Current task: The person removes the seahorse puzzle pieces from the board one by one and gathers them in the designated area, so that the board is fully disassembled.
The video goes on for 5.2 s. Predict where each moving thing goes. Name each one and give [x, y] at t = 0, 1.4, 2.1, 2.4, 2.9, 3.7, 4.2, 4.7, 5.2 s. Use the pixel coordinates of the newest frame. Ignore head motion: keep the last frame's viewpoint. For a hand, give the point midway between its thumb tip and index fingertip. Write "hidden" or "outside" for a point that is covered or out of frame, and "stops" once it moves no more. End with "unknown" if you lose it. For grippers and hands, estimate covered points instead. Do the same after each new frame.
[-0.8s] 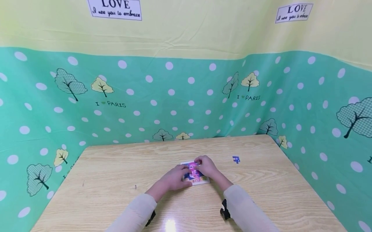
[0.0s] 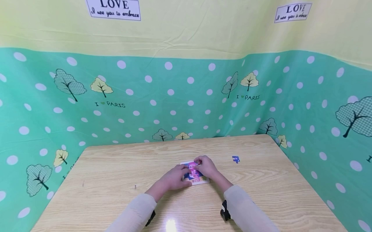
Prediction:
pink seahorse-head puzzle piece: [192, 166] [193, 165] [194, 164] [193, 164] [194, 164] [198, 163] [201, 162] [205, 161] [207, 161]
right hand: [192, 165] [192, 165] [193, 164] [193, 165] [194, 165] [197, 164] [200, 163] [204, 163] [208, 163]

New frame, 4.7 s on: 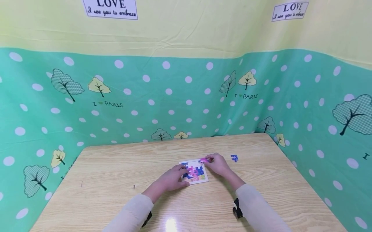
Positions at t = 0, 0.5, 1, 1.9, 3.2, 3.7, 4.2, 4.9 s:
pink seahorse-head puzzle piece: [203, 160] [206, 160] [209, 160] [214, 158] [220, 157] [223, 157] stops
right hand: [203, 162] [206, 162] [209, 161] [215, 160] [221, 159] [225, 159] stops

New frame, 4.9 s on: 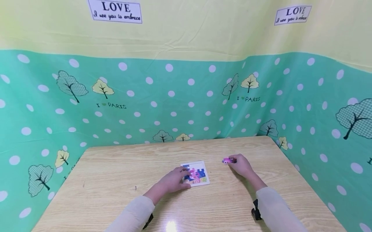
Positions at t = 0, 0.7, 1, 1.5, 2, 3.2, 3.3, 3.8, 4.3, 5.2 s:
right hand: [228, 162] [227, 161] [225, 161] [223, 162] [224, 162] [208, 164] [207, 165] [199, 166] [194, 167] [188, 169]

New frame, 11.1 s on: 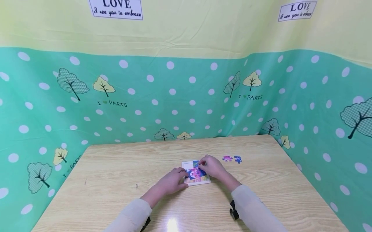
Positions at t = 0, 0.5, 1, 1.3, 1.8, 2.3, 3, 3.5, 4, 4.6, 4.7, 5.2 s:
blue-green corner puzzle piece: [196, 164] [198, 163] [201, 162] [202, 163] [204, 162] [206, 162] [208, 162] [210, 162] [211, 162] [214, 162] stops
right hand: [196, 167] [199, 167] [201, 166] [203, 166] [205, 166] [206, 166] [209, 166] [210, 166] [212, 166] [214, 165] stops

